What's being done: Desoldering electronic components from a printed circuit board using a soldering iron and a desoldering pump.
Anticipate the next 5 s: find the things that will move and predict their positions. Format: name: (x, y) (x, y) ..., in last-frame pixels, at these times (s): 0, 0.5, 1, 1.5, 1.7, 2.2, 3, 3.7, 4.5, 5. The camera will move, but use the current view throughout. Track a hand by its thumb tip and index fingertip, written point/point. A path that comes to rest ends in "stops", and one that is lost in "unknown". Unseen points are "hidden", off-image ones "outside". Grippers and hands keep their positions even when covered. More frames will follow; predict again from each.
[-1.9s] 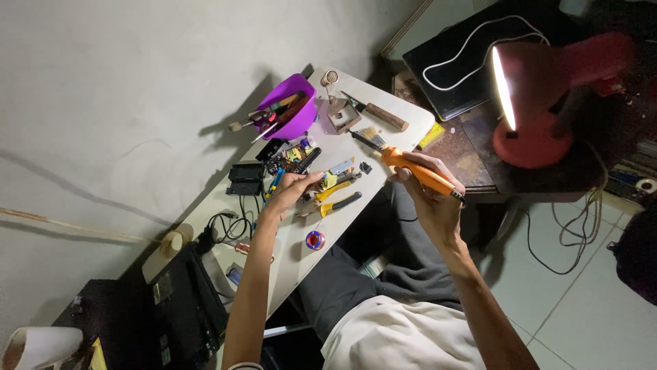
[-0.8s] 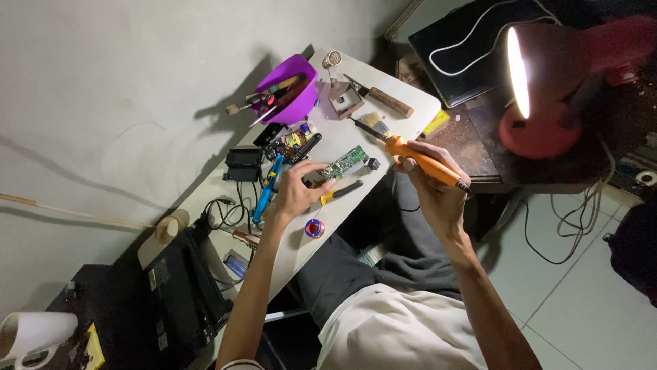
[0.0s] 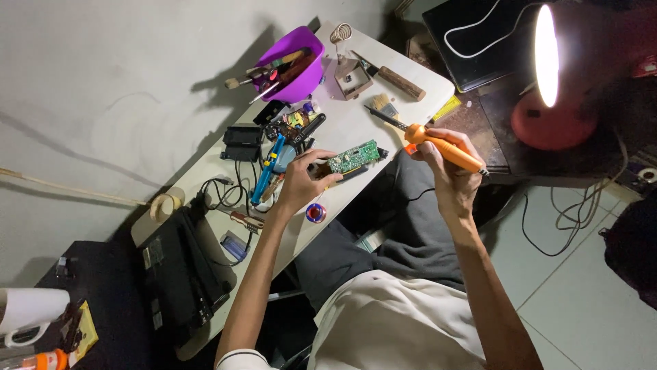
orange soldering iron: (431, 142) (436, 141) (429, 146) (421, 149) (418, 153) (426, 154) (425, 159) (416, 166) stops
blue and red solder spool: (316, 213) (316, 213) (317, 216) (305, 198) (322, 174) (326, 170) (326, 166) stops
left hand: (342, 177)/(336, 156) (298, 171)/(297, 166) (331, 217)/(320, 205) (309, 188)/(314, 189) (347, 178)/(332, 157) (356, 173)/(334, 150) (336, 163)/(332, 165) stops
right hand: (422, 141)/(429, 127) (432, 139)/(436, 128) (418, 148)/(430, 135) (415, 150)/(419, 135) (412, 152)/(415, 139) (419, 152)/(418, 143) (420, 153)/(414, 149) (408, 163)/(405, 155) stops

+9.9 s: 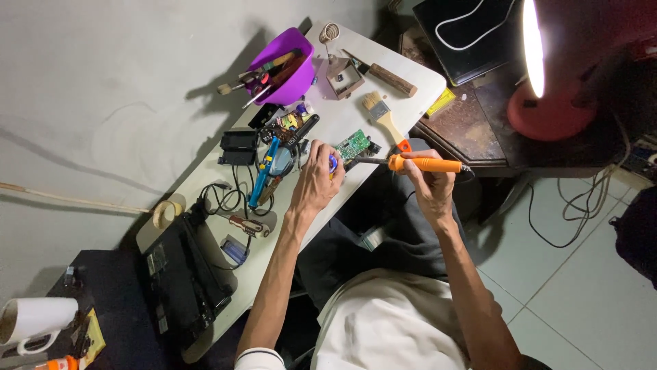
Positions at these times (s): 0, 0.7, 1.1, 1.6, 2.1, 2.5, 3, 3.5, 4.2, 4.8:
orange soldering iron: (412, 163) (411, 163) (411, 164) (421, 160) (420, 162) (420, 162) (426, 161) stops
blue and red solder spool: (333, 162) (334, 162) (335, 164) (307, 193) hidden hidden hidden hidden hidden hidden
blue desoldering pump: (265, 172) (265, 172) (265, 172) (265, 172) (265, 172) (267, 165) (242, 163) (316, 184) (312, 196) (293, 169)
left hand: (339, 163)/(335, 160) (341, 162)/(337, 162) (340, 162)/(337, 161) (314, 190)/(312, 188) (305, 192)/(292, 182) (272, 169)/(259, 162) (251, 154)/(244, 149) (300, 179)/(325, 162) (267, 187)/(311, 214) (274, 159)/(285, 156)
right hand: (404, 159)/(401, 152) (403, 160)/(400, 152) (404, 159)/(400, 152) (415, 155)/(410, 150) (413, 157)/(410, 150) (413, 156)/(410, 149) (421, 154)/(415, 147) (426, 154)/(421, 147) (426, 154)/(421, 148) (420, 155)/(416, 149)

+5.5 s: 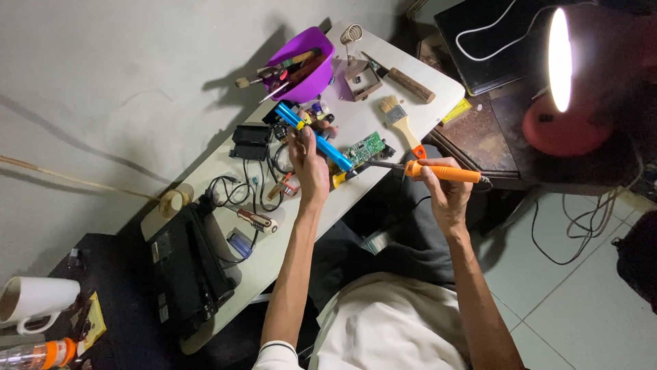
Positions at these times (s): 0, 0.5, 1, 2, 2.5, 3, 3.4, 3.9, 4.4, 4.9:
left hand: (307, 126)/(305, 112) (323, 126)/(304, 113) (324, 129)/(303, 116) (324, 132)/(310, 116) (324, 133)/(311, 117) (324, 142)/(309, 130) (323, 142)/(303, 129) (322, 141)/(308, 127) (323, 140)/(309, 126) (324, 144)/(315, 131)

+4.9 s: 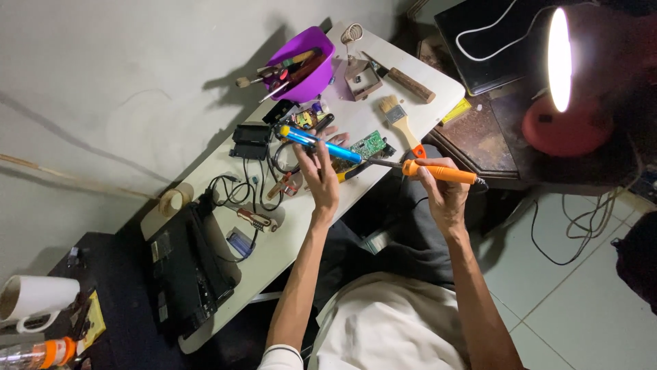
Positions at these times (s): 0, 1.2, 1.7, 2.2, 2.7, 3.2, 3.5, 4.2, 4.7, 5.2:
orange soldering iron: (426, 171) (428, 170) (423, 171) (421, 172) (423, 172) (431, 164) (414, 168) (402, 174) (400, 176) (397, 177)
blue desoldering pump: (321, 145) (303, 155) (309, 136) (310, 136) (314, 136) (310, 149) (320, 159) stops
left hand: (322, 143)/(313, 131) (285, 145)/(291, 137) (303, 127)/(293, 111) (315, 128)/(299, 112) (313, 130)/(299, 114) (300, 141)/(293, 127) (305, 150)/(295, 135) stops
right hand: (418, 165)/(416, 156) (422, 165)/(419, 158) (416, 167)/(414, 158) (415, 167)/(413, 158) (415, 166)/(412, 159) (426, 163)/(423, 151) (381, 184)/(397, 162) (382, 178)/(383, 172) stops

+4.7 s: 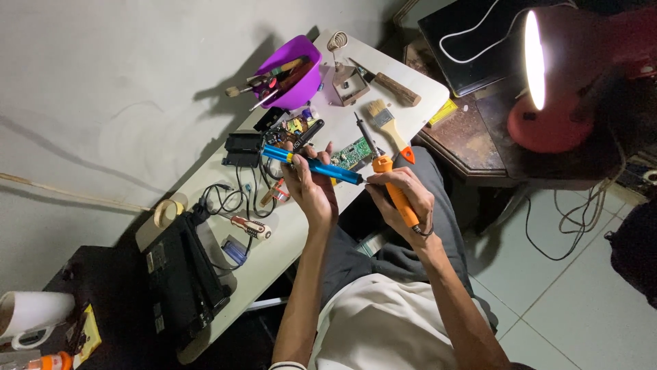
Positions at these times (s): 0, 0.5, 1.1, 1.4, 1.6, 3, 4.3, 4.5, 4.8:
orange soldering iron: (389, 179) (386, 181) (392, 182) (382, 181) (384, 182) (416, 168) stops
blue desoldering pump: (312, 164) (311, 164) (291, 165) (304, 167) (308, 167) (305, 145) stops
left hand: (297, 157)/(288, 143) (300, 157)/(285, 141) (281, 159)/(264, 145) (292, 159)/(276, 144) (297, 158)/(281, 143) (306, 144)/(292, 129) stops
right hand: (369, 186)/(371, 178) (370, 184)/(369, 179) (375, 183)/(375, 177) (364, 189)/(364, 180) (366, 188)/(366, 181) (413, 163)/(411, 159) stops

